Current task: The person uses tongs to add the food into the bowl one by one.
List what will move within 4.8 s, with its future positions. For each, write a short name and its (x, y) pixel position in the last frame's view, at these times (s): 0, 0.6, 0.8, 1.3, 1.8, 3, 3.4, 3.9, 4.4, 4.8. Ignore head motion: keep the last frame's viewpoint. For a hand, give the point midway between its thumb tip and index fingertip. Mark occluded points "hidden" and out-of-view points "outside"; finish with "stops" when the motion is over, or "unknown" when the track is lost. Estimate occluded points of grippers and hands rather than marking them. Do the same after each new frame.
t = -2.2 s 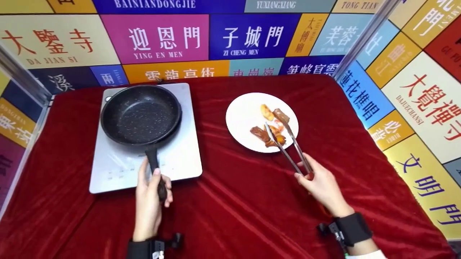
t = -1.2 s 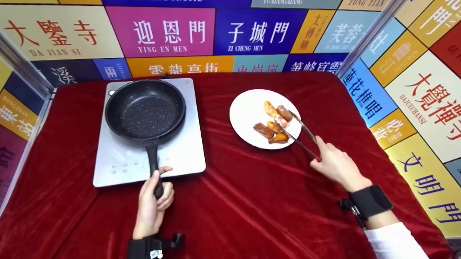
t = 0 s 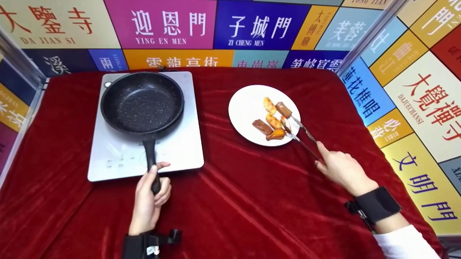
metal tongs with red handle: (314, 149) (303, 145) (305, 147) (308, 152) (299, 147) (226, 127) (205, 129) (195, 132) (193, 133) (188, 134)
orange and white shrimp: (285, 122) (284, 124) (285, 124) (285, 124) (276, 116) (205, 95) (183, 96) (173, 103) (173, 98) (172, 99)
right hand: (320, 149) (309, 148) (310, 148) (309, 148) (299, 140) (230, 123) (209, 125) (202, 129) (200, 130) (197, 134)

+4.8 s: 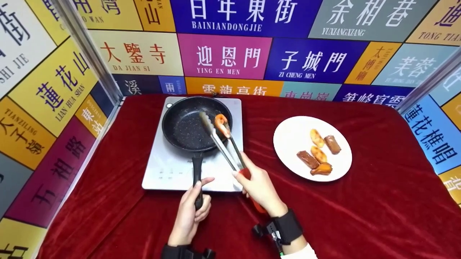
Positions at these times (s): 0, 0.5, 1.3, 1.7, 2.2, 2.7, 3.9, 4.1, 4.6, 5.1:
metal tongs with red handle: (233, 158) (232, 160) (237, 158) (234, 160) (235, 163) (245, 161) (298, 167) (314, 172) (347, 191) (346, 193)
orange and white shrimp: (222, 124) (220, 128) (223, 125) (220, 125) (215, 127) (201, 136) stops
right hand: (241, 159) (244, 161) (248, 160) (249, 165) (246, 166) (259, 167) (315, 179) (332, 187) (364, 203) (363, 201)

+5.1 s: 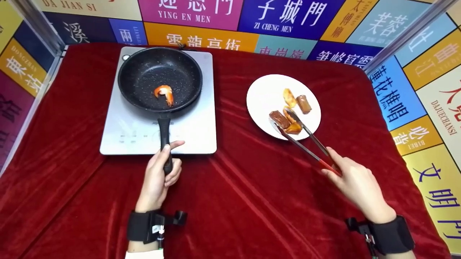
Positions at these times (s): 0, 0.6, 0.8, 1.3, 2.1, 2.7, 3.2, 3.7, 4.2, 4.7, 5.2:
metal tongs with red handle: (315, 150) (313, 146) (313, 145) (310, 143) (307, 143) (305, 143) (305, 142) (303, 140) (303, 135) (292, 127) (269, 119)
brown pork rib piece: (279, 119) (279, 119) (279, 119) (279, 118) (277, 116) (275, 116) (271, 110) (271, 107) (270, 100) (258, 86) (232, 79)
right hand: (329, 156) (325, 152) (324, 150) (321, 148) (317, 147) (319, 149) (316, 149) (316, 149) (316, 146) (304, 140) (282, 134)

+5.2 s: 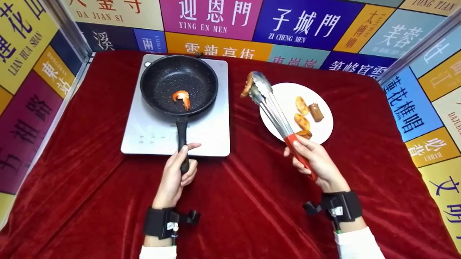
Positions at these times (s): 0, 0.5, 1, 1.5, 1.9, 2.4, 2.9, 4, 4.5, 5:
metal tongs with red handle: (282, 125) (254, 120) (239, 122) (237, 123) (238, 123) (237, 124) (237, 124) (243, 126) (264, 121) (301, 120)
brown pork rib piece: (247, 86) (219, 80) (207, 81) (203, 85) (203, 88) (192, 95) (188, 99) stops
right hand: (295, 140) (267, 133) (252, 132) (249, 131) (251, 132) (253, 133) (252, 134) (259, 134) (278, 131) (310, 128)

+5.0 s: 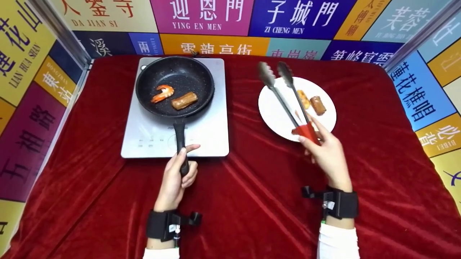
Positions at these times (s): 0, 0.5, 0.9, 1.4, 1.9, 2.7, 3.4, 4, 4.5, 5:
metal tongs with red handle: (299, 115) (317, 119) (320, 123) (320, 125) (320, 129) (321, 130) (319, 129) (321, 127) (321, 126) (318, 121)
right hand: (309, 123) (325, 128) (327, 131) (326, 133) (325, 133) (327, 134) (327, 134) (327, 133) (327, 131) (326, 128)

